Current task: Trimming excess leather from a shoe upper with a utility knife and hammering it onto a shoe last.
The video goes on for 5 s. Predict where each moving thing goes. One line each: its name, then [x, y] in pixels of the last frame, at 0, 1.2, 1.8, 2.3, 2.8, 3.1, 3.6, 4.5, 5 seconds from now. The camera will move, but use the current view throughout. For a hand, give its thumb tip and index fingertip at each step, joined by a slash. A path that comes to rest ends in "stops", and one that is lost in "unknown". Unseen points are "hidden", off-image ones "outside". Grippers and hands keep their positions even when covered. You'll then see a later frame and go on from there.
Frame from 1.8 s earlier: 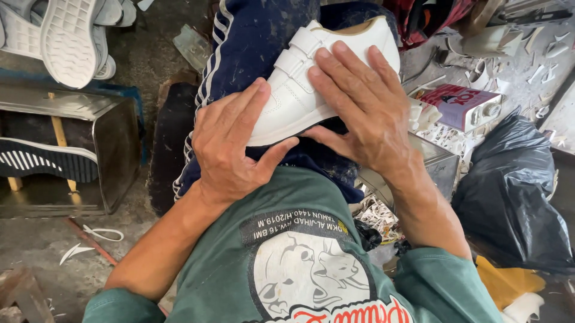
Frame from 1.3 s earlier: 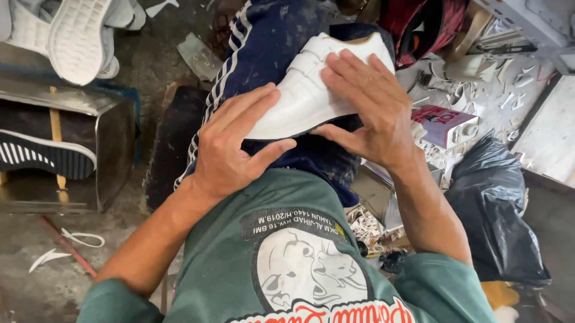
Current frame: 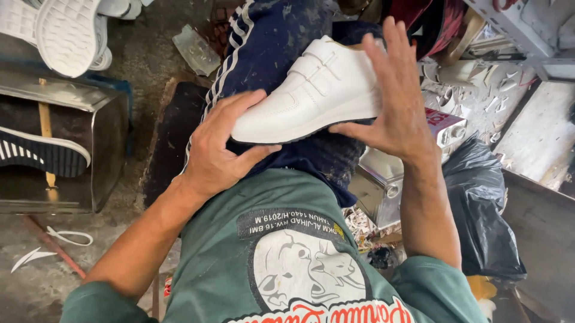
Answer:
white strap shoe on a last: [313, 92] [331, 104] [332, 93] [334, 87] [335, 86] [333, 88] [331, 94] [319, 84] [320, 75]
red-handled scissors: [503, 4] [501, 32] [368, 70] [385, 57] [369, 60] [378, 57] [371, 70] outside outside
left hand: [280, 143]/[261, 95] [346, 110]/[311, 35] [352, 105]/[321, 29] [354, 99]/[321, 30] [355, 98]/[322, 30] [353, 101]/[321, 32] [345, 104]/[322, 34] [284, 131]/[203, 58] [283, 120]/[262, 81]
right hand: [324, 130]/[357, 48] outside [363, 112]/[361, 85] [377, 97]/[356, 74] [362, 106]/[356, 77] [363, 102]/[353, 78] [351, 104]/[348, 84] outside unknown

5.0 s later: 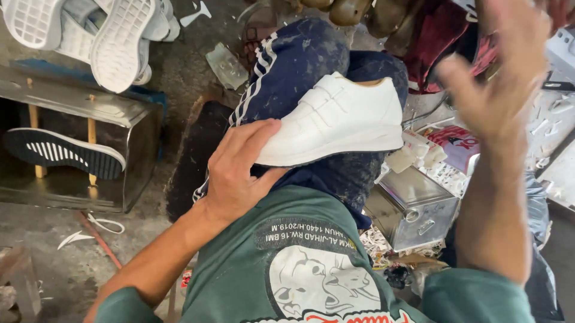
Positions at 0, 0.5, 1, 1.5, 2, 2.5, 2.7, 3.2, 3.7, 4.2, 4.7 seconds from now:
white strap shoe on a last: [332, 121] [317, 122] [318, 121] [325, 125] [327, 121] [330, 122] [337, 127] [333, 120] [342, 126] [359, 155] [292, 192]
left hand: [294, 160]/[276, 126] [290, 169]/[280, 127] [284, 160]/[276, 126] [309, 161]/[298, 114] [319, 152]/[299, 113] [318, 157]/[299, 109] [322, 162]/[308, 104] [333, 149]/[315, 103] [332, 158]/[313, 112] [340, 213]/[323, 101] [307, 256]/[281, 151]

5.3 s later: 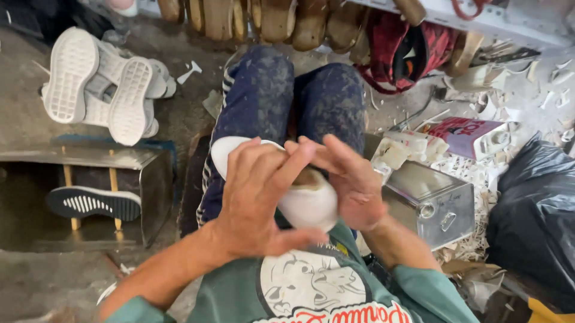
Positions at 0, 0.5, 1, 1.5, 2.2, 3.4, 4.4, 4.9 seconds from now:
white strap shoe on a last: [292, 187] [301, 200] [304, 158] [276, 127] [303, 130] [309, 104] [305, 113] [305, 117]
hammer with wooden handle: [409, 9] [409, 9] hidden hidden hidden [376, 190] [371, 184] [377, 157]
left hand: [320, 248]/[294, 154] [287, 219]/[281, 193] [300, 155]/[313, 139] [283, 141]/[297, 128] [309, 116]/[293, 88] [308, 92]/[278, 81] [303, 101]/[273, 85] [306, 104]/[267, 88]
right hand: [368, 177]/[343, 131] [416, 190]/[380, 114] [409, 136]/[384, 80] [336, 93]/[312, 61] unknown

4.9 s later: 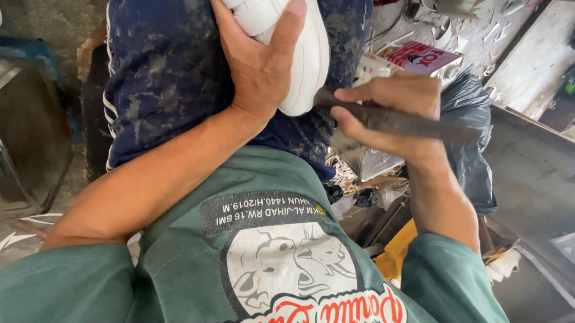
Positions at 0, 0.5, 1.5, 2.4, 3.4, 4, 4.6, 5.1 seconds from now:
white strap shoe on a last: [287, 36] [285, 29] [280, 25] [277, 14] [285, 2] outside outside [351, 76]
hammer with wooden handle: [395, 121] [384, 138] [384, 128] [388, 117] [388, 104] [407, 55] [413, 21] [376, 80]
left hand: [294, 13]/outside [291, 14]/outside [286, 22]/outside [292, 30]/outside [300, 39]/outside [294, 37]/outside [294, 38]/outside [317, 142]/[293, 34]
right hand: [337, 109]/[343, 99] [345, 116]/[356, 100] [345, 107]/[358, 91] [340, 95]/[352, 80] [335, 82]/[341, 66] [335, 65]/[343, 46] [333, 37]/[344, 23] [390, 64]/[382, 77]

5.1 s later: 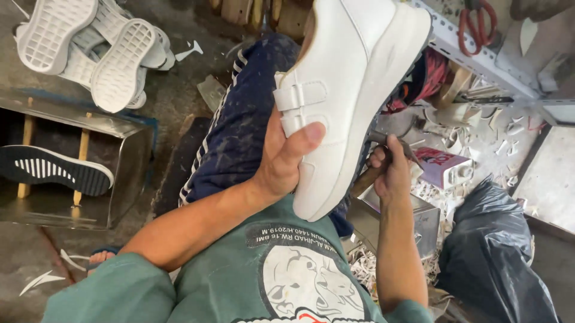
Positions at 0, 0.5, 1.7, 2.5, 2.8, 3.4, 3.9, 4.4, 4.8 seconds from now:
white strap shoe on a last: [346, 99] [357, 122] [313, 109] [312, 130] [307, 127] [307, 119] stops
hammer with wooden handle: [382, 148] [392, 154] [367, 162] [420, 180] [363, 173] [363, 149] [352, 152] [361, 142] [369, 131]
left hand: [327, 130]/[318, 83] [345, 179]/[314, 108] [309, 122]/[291, 99] [310, 91]/[309, 88] [309, 97]/[291, 100] [310, 93]/[291, 95] [308, 94]/[292, 93] [309, 91]/[291, 92] [311, 90]/[294, 73]
right hand: [391, 136]/[387, 146] [392, 136]/[388, 147] [334, 151]/[336, 143] [425, 181]/[414, 156] [331, 157]/[335, 142] [324, 141]/[323, 131] [322, 135]/[325, 123] [328, 128]/[333, 114] [327, 118]/[330, 109]

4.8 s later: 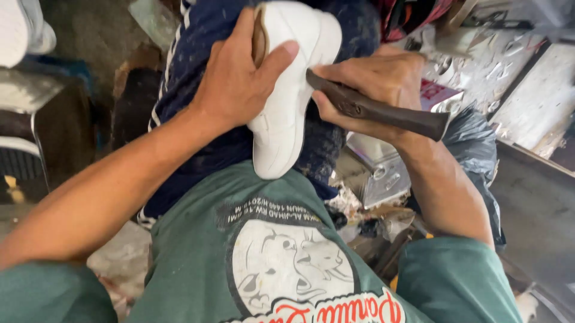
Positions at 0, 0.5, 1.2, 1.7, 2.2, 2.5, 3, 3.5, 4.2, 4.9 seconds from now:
white strap shoe on a last: [287, 85] [301, 89] [304, 70] [297, 73] [297, 59] [299, 51] [305, 51] [364, 52] [351, 58] [314, 56]
hammer with wooden handle: [373, 108] [378, 121] [408, 62] [365, 133] [403, 96] [397, 100] [428, 47] [506, 119] [439, 155] [437, 149]
left hand: [293, 44]/[266, 9] [306, 66]/[288, 16] [313, 73]/[298, 7] [298, 60]/[283, 4] [297, 60]/outside [300, 62]/[283, 0] [303, 64]/[287, 5] [350, 76]/[371, 23] [365, 56]/[354, 60] [343, 82]/[334, 90]
right hand: [315, 87]/[319, 72] [343, 100]/[352, 76] [397, 79]/[383, 60] [339, 100]/[353, 81] [345, 75]/[350, 58] [352, 76]/[363, 59] [358, 37]/[364, 27] [467, 95]/[471, 75] [393, 110]/[393, 111] [376, 119]/[383, 115]

